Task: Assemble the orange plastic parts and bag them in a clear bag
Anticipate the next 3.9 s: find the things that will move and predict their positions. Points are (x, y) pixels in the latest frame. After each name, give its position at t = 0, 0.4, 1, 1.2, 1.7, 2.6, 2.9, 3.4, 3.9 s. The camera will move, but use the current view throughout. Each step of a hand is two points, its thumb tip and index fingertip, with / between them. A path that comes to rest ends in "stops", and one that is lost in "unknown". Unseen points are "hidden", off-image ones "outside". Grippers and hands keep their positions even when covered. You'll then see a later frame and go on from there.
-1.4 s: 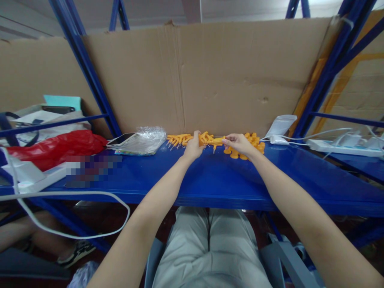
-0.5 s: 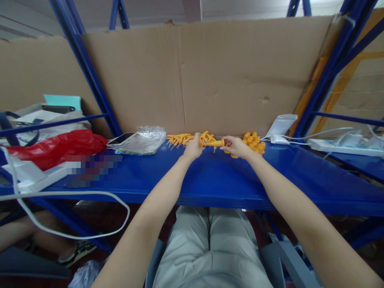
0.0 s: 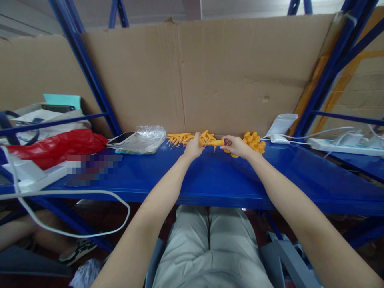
right hand: (219, 147)/(219, 141) (219, 148)/(219, 143) (217, 145)/(221, 149) (217, 146)/(219, 143) (218, 142)/(223, 146) (220, 148)/(220, 143) (220, 148)/(220, 143) (221, 146)/(221, 140) (217, 148)/(219, 144)

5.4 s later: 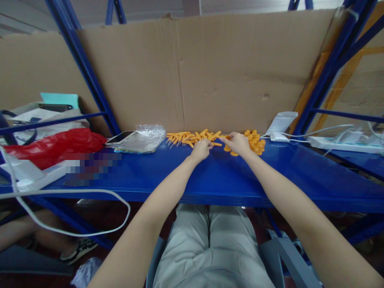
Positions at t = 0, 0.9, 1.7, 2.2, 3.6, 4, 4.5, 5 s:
orange plastic stem with metal tip: hidden hidden hidden hidden (216, 141) (219, 139) (220, 140) (210, 133)
left hand: (209, 147)/(212, 149) (201, 134)/(203, 136) (203, 136)/(205, 138) (203, 135)/(205, 138) (214, 142)/(215, 141) (215, 143)/(218, 141) (219, 147)/(219, 144) (210, 141)/(207, 136)
right hand: (220, 137)/(227, 142) (213, 144)/(220, 143) (220, 146)/(220, 145) (218, 148)/(216, 142) (217, 137)/(219, 137) (220, 132)/(222, 133) (220, 133)/(221, 134) (230, 136)/(226, 134)

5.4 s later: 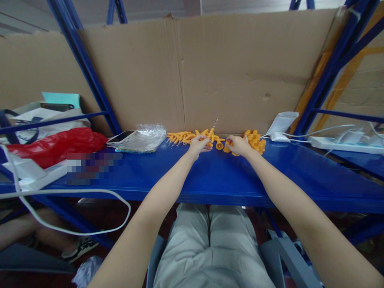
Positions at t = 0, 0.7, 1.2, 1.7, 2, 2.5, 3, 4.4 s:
orange plastic stem with metal tip: (211, 134) (208, 140) (209, 144) (210, 145) (210, 143) (212, 142) (212, 142) (213, 138)
orange plastic cap: (228, 146) (227, 144) (227, 143) (228, 142) (229, 141) (225, 142) (225, 142) (223, 138)
left hand: (210, 140)/(208, 136) (208, 145)/(207, 139) (203, 149)/(206, 143) (203, 150)/(206, 145) (203, 148)/(205, 143) (205, 146)/(207, 142) (205, 146)/(208, 141) (203, 144)/(205, 139)
right hand: (227, 144)/(224, 142) (226, 148)/(226, 144) (231, 146)/(224, 142) (232, 144)/(225, 140) (234, 143)/(225, 139) (226, 143)/(217, 138) (223, 144)/(218, 137) (220, 139)/(223, 135)

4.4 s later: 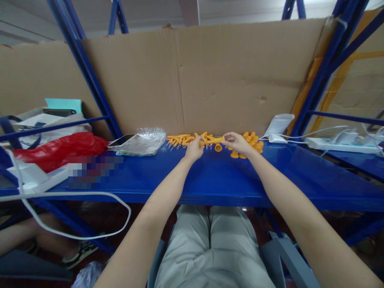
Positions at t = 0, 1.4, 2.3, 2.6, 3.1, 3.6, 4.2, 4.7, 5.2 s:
orange plastic stem with metal tip: (212, 141) (212, 141) (212, 143) (212, 142) (214, 145) (220, 145) (222, 142) (219, 143) (218, 144)
orange plastic cap: (221, 140) (221, 141) (221, 141) (221, 141) (222, 142) (227, 142) (230, 140) (227, 141) (226, 143)
left hand: (202, 146)/(204, 141) (203, 146)/(204, 140) (202, 147)/(203, 142) (203, 148)/(203, 142) (209, 152)/(208, 146) (215, 151)/(213, 145) (215, 149)/(214, 143) (212, 150)/(212, 143) (211, 150)/(211, 145)
right hand: (219, 142)/(222, 137) (219, 137)/(225, 148) (219, 143)/(221, 142) (219, 142)/(221, 142) (221, 136)/(224, 139) (230, 132)/(231, 140) (234, 129)/(232, 139) (231, 131)/(230, 140) (228, 133)/(227, 141)

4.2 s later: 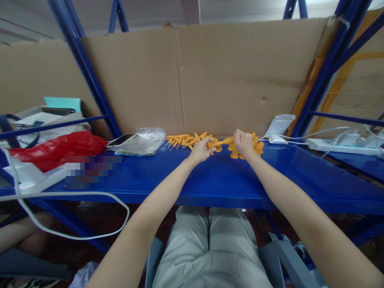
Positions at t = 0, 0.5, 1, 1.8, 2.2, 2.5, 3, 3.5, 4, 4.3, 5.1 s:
right hand: (235, 130)/(232, 139) (231, 131)/(230, 141) (228, 133)/(227, 141) (228, 132)/(226, 140) (230, 131)/(228, 141) (231, 133)/(227, 143) (227, 131)/(228, 143) (225, 131)/(232, 142) (226, 131)/(229, 143) (230, 130)/(227, 142) (230, 131)/(228, 143)

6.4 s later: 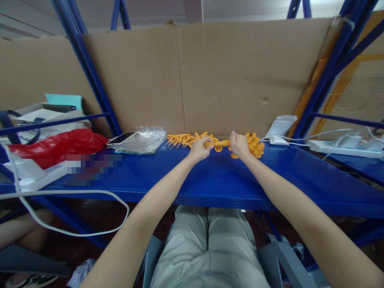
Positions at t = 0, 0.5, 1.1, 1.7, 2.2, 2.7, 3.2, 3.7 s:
orange plastic stem with metal tip: (220, 144) (220, 144) (219, 143) (220, 144) (219, 143) (212, 140) (207, 142) hidden
orange plastic cap: (227, 143) (227, 145) (227, 141) (227, 143) (227, 142) (221, 140) (215, 145) hidden
left hand: (212, 147)/(212, 144) (211, 144)/(214, 142) (211, 146)/(211, 143) (214, 147)/(214, 145) (214, 146)/(214, 144) (206, 142)/(206, 136) (202, 141)/(200, 134) (201, 147)/(202, 141)
right hand: (230, 131)/(227, 142) (228, 135)/(226, 144) (227, 128)/(227, 142) (228, 131)/(228, 142) (229, 132)/(228, 142) (218, 142)/(220, 142) (211, 149)/(212, 144) (224, 140)/(229, 140)

